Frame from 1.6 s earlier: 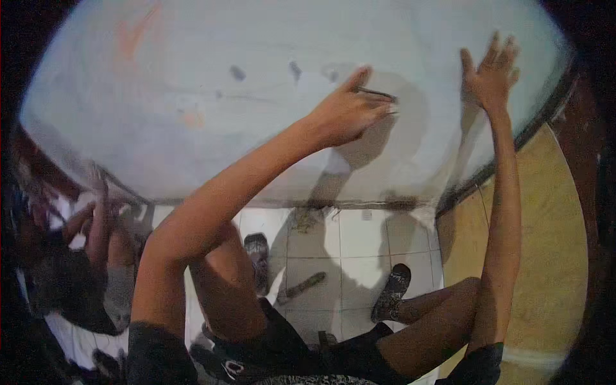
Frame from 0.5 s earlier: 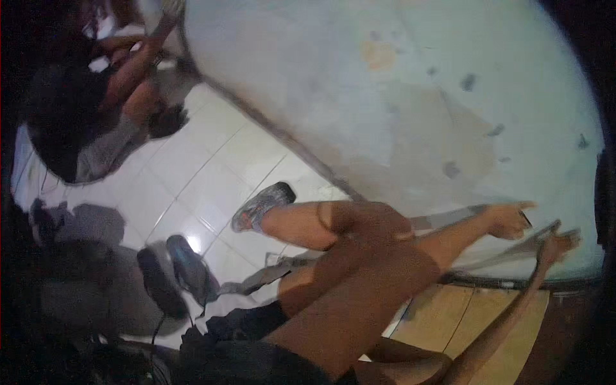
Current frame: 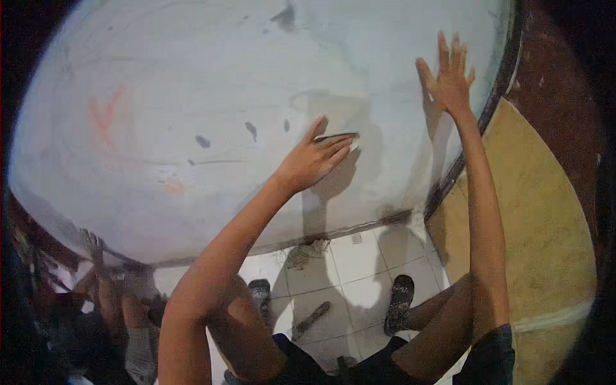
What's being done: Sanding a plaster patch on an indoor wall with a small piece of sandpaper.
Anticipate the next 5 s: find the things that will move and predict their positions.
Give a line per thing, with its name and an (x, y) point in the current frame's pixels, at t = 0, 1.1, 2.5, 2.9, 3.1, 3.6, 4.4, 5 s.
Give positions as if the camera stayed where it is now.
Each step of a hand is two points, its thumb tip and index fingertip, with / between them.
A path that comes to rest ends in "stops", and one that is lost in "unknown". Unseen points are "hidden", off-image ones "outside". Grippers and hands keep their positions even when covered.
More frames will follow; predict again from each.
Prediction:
small folded piece of sandpaper: (337, 139) (318, 148) (311, 146) (318, 149) (307, 129) (299, 142) (288, 146) (278, 144)
left hand: (335, 156)/(353, 142) (303, 166)/(323, 155) (301, 161)/(325, 151) (306, 162)/(331, 151) (297, 147)/(322, 134) (282, 157)/(311, 145) (283, 168)/(301, 154) (272, 166)/(291, 150)

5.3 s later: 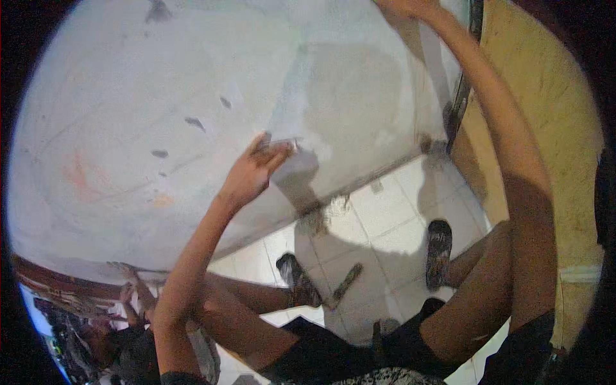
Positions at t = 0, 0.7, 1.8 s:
small folded piece of sandpaper: (279, 147) (279, 149) (290, 119)
left hand: (270, 163)/(289, 148) (268, 168)/(285, 150) (284, 148)/(298, 125)

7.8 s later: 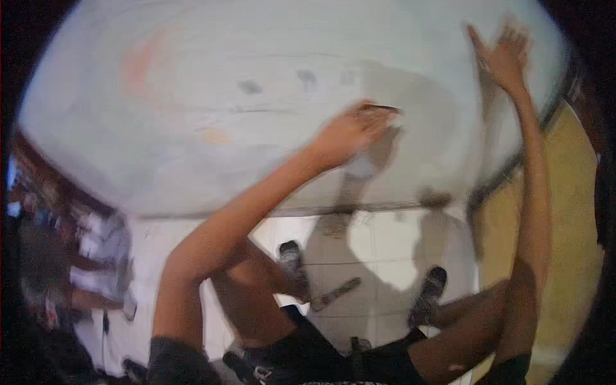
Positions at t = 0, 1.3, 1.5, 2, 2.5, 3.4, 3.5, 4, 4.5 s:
small folded piece of sandpaper: (380, 112) (364, 90) (361, 91) (367, 90) (365, 85) (376, 99) (368, 83) (381, 96) (384, 106)
left hand: (371, 137)/(394, 120) (346, 117)/(378, 101) (345, 119)/(374, 99) (353, 123)/(383, 97) (345, 117)/(375, 91) (358, 125)/(387, 106) (352, 116)/(380, 91) (359, 124)/(391, 101) (362, 131)/(394, 114)
right hand: (475, 40)/(511, 16) (462, 25)/(514, 15) unknown

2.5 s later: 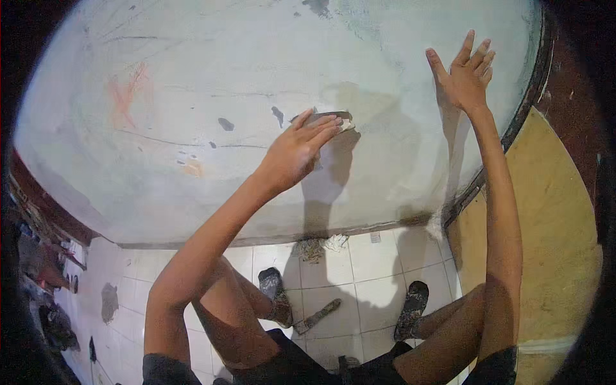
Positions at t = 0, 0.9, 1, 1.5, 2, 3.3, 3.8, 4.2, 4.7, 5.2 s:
small folded piece of sandpaper: (330, 118) (341, 131) (334, 117) (346, 128) (350, 137) (343, 124) (352, 135) (351, 137) (344, 121) (341, 116)
left hand: (313, 151)/(340, 124) (325, 157)/(352, 138) (319, 148)/(345, 124) (326, 156)/(356, 133) (329, 162)/(359, 144) (326, 153)/(355, 129) (330, 161)/(359, 141) (330, 162)/(359, 143) (323, 150)/(354, 130) (323, 148)/(350, 123)

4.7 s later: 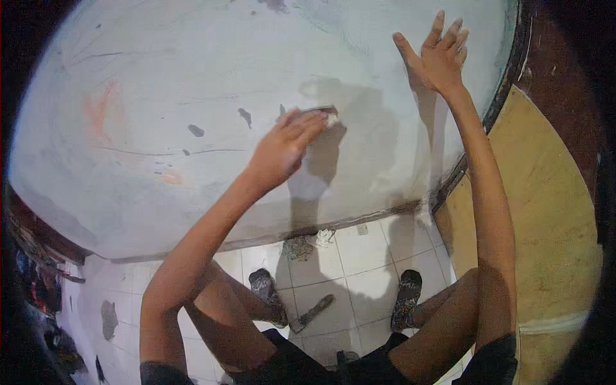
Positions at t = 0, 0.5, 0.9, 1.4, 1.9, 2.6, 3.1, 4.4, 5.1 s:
small folded piece of sandpaper: (316, 115) (312, 111) (314, 117) (325, 124) (330, 131) (318, 113) (328, 130) (316, 114) (320, 115)
left hand: (297, 145)/(326, 122) (297, 143)/(322, 117) (302, 149)/(326, 126) (305, 153)/(333, 131) (310, 156)/(339, 136) (300, 144)/(326, 120) (306, 156)/(335, 135) (299, 145)/(327, 120) (303, 148)/(330, 123)

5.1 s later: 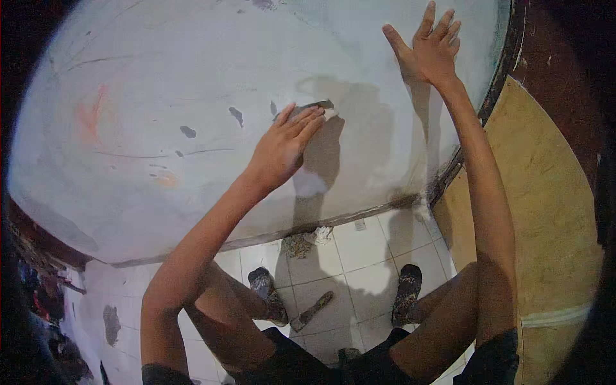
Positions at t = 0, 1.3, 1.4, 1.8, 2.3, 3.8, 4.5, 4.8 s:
small folded piece of sandpaper: (312, 110) (333, 125) (333, 130) (321, 111) (308, 106) (310, 111) (290, 119) (303, 149)
left hand: (296, 143)/(323, 116) (311, 147)/(342, 125) (310, 152)/(339, 134) (301, 140)/(331, 117) (294, 136)/(320, 112) (293, 139)/(317, 117) (275, 147)/(299, 124) (279, 169)/(308, 156)

